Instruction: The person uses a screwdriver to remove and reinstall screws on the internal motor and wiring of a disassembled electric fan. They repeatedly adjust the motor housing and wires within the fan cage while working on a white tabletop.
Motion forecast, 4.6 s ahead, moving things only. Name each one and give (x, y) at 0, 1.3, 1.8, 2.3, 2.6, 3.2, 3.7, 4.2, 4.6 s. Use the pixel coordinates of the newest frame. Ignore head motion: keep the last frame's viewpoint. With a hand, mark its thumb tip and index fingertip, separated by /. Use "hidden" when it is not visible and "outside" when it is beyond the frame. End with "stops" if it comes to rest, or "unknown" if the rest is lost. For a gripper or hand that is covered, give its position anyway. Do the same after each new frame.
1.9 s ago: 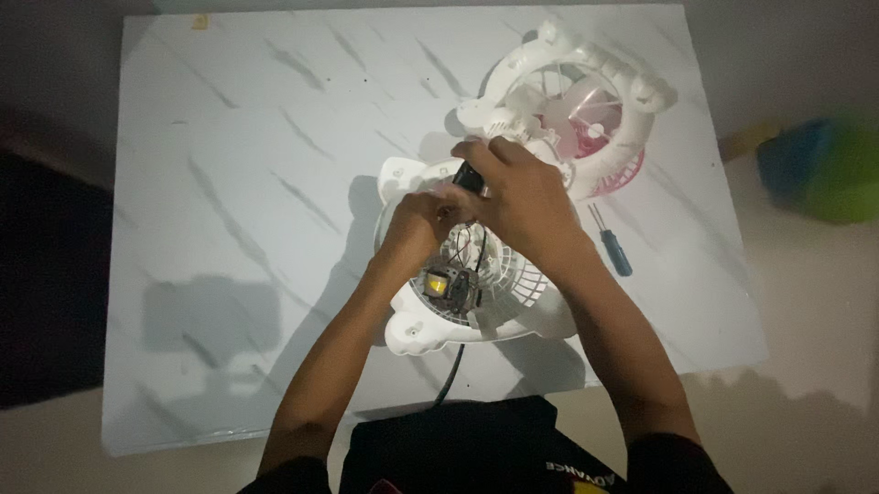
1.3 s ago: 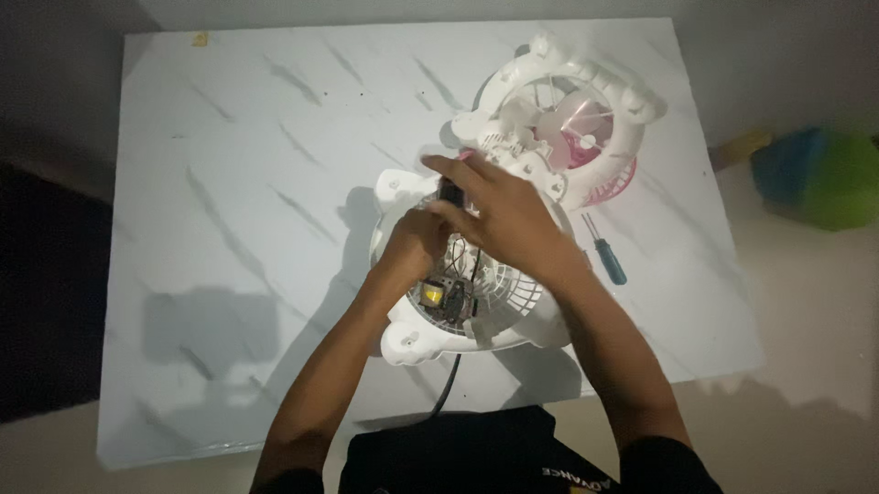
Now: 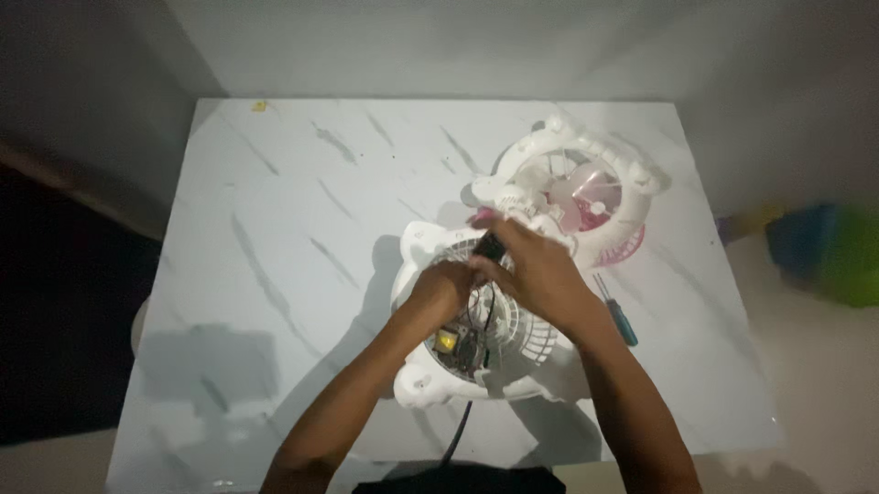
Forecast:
black and red screwdriver: (488, 248) (474, 248) (469, 248) (472, 250) (467, 253) (464, 252) (508, 226) (515, 235) (504, 249)
left hand: (471, 281)/(464, 287) (460, 284)/(464, 283) (462, 281)/(464, 282) (456, 293)/(466, 287) (454, 292)/(452, 289) (461, 287)/(473, 280) (488, 273)/(488, 270) (490, 270)/(493, 267) (485, 277)/(482, 274)
right hand: (469, 267)/(471, 224) (469, 268)/(458, 223) (460, 270)/(463, 223) (457, 271)/(453, 219) (463, 275)/(452, 231) (461, 272)/(447, 230) (499, 248)/(509, 192) (506, 252)/(514, 203) (499, 263)/(496, 218)

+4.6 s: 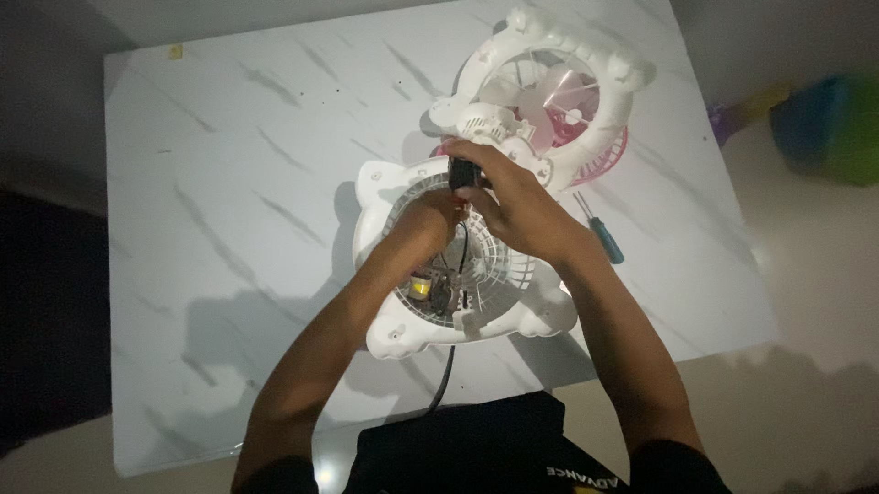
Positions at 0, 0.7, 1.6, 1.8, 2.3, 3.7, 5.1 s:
black and red screwdriver: (464, 178) (478, 162) (469, 167) (470, 164) (472, 170) (506, 153) (518, 261)
left hand: (459, 213)/(457, 211) (473, 198)/(470, 198) (472, 203)/(465, 209) (462, 209)/(461, 214) (469, 207)/(464, 214) (459, 299)/(438, 273) (390, 233)/(348, 219)
right hand: (462, 195)/(451, 144) (462, 178)/(469, 127) (464, 187)/(462, 125) (467, 182)/(464, 129) (479, 189)/(465, 135) (506, 169)/(518, 116) (538, 305)/(556, 283)

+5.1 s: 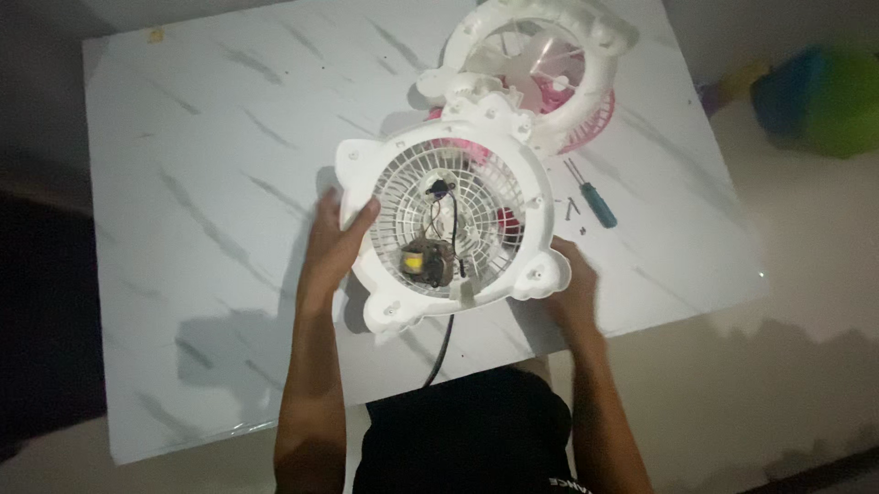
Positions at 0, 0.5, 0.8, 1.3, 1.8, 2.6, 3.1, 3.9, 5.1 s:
fan motor with yellow coil: (427, 261) (428, 260) (432, 263) (439, 261) (480, 199) (481, 209) (480, 204) (442, 199) (424, 209)
left hand: (376, 203)/(334, 193) (384, 268)/(387, 233) (385, 278)/(387, 238) (380, 277)/(386, 233) (378, 275)/(377, 242) (377, 261)/(371, 232) (411, 257)/(382, 200) (448, 224)/(434, 174) (426, 191)/(424, 201)
right hand: (527, 270)/(545, 248) (453, 290)/(458, 243) (426, 295)/(452, 238) (428, 285)/(446, 246) (475, 216)/(482, 199) (469, 234)/(487, 187) (471, 228)/(477, 182) (483, 216)/(469, 175) (463, 229)/(454, 209)

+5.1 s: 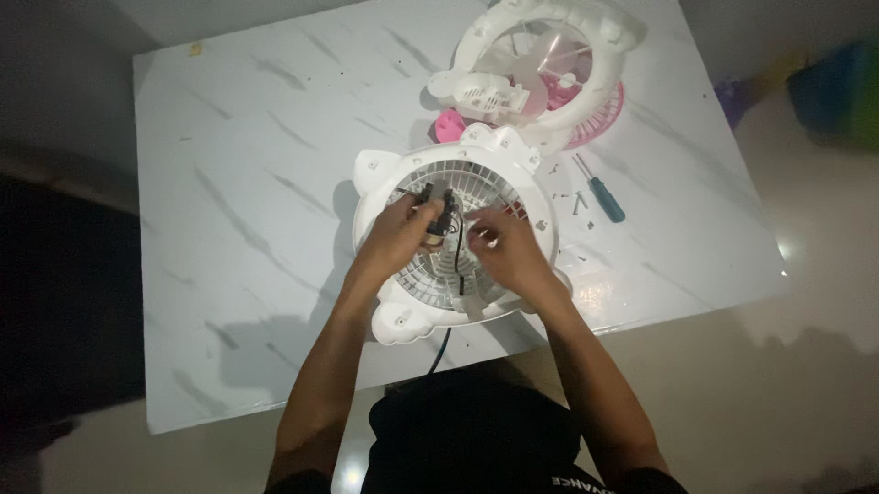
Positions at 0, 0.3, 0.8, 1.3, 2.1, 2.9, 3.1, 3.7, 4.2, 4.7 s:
fan motor with yellow coil: (435, 214) (440, 209) (450, 219) (455, 238) (453, 240) (456, 246) stops
left hand: (436, 202)/(435, 209) (459, 212)/(432, 208) (482, 235)/(434, 211) (469, 277)/(448, 206) (454, 273)/(441, 235) (455, 273)/(441, 252) (462, 270)/(452, 235) (380, 248)/(330, 212) (397, 287)/(392, 240) (396, 290)/(392, 237)
right hand: (473, 239)/(465, 217) (486, 226)/(469, 205) (467, 227)/(469, 211) (475, 235)/(467, 225) (504, 254)/(487, 240) (498, 254)/(483, 241) (495, 253)/(480, 241) (479, 272)/(460, 218) (459, 284)/(445, 219) (460, 282)/(446, 222)

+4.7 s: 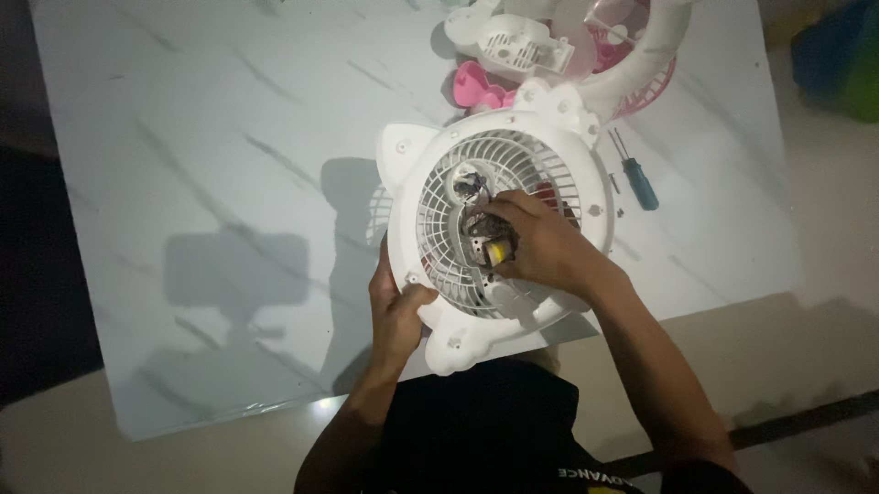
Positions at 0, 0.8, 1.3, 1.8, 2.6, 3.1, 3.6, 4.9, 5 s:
left hand: (428, 291)/(416, 225) (404, 295)/(403, 238) (403, 287)/(406, 246) (409, 288)/(410, 233) (417, 285)/(408, 222) (413, 277)/(409, 219) (410, 275)/(412, 224) (478, 274)/(474, 236) (489, 261)/(468, 206)
right hand: (498, 279)/(481, 209) (501, 270)/(493, 201) (501, 267)/(492, 194) (502, 270)/(493, 199) (495, 282)/(489, 210) (495, 277)/(473, 209) (493, 269)/(472, 213) (508, 297)/(514, 257) (491, 302)/(505, 253)

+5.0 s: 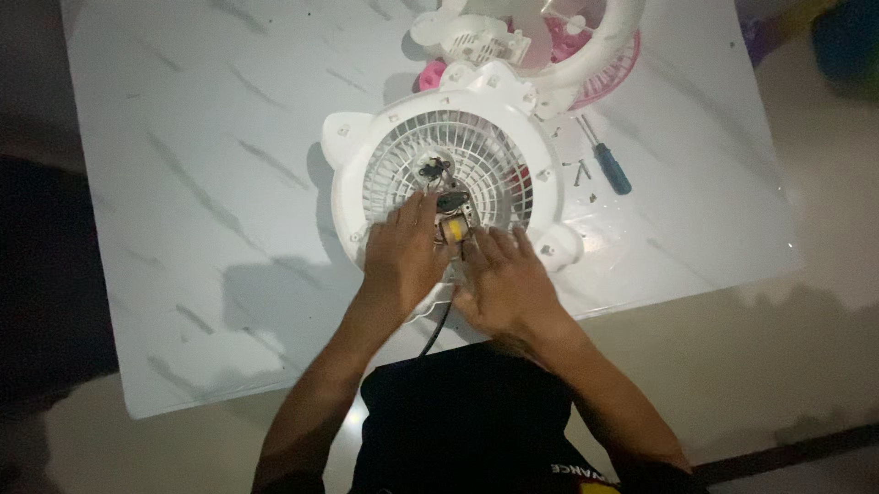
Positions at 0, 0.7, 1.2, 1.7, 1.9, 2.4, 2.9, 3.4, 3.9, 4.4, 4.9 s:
white fan housing with grille: (446, 192) (446, 192) (446, 192) (446, 192) (446, 192) (446, 192) (446, 192) (446, 192) (446, 192) (444, 208) (444, 221)
fan motor with yellow coil: (453, 215) (453, 215) (453, 215) (453, 215) (453, 215) (453, 215) (453, 215) (453, 215) (453, 215) (441, 224) (444, 234)
small metal screw: hidden hidden hidden (489, 284) (460, 273) (474, 239) hidden hidden hidden hidden (474, 247)
left hand: (453, 246)/(429, 192) (456, 249)/(437, 206) (567, 343)/(560, 317) (483, 280)/(487, 267) (452, 290)/(460, 261) (409, 236)/(420, 226) (414, 260)/(434, 237) (414, 260)/(431, 238) (410, 243)/(430, 216) (399, 241)/(417, 220) (411, 250)/(422, 243)
right hand: (451, 285)/(468, 238) (589, 240)/(590, 239) (577, 184)/(586, 190) (513, 303)/(510, 297) (473, 292)/(472, 277) (475, 260)/(475, 246) (476, 262)/(469, 240) (475, 269)/(473, 248) (472, 265)/(467, 238) (476, 271)/(477, 245) (478, 263)/(481, 247)

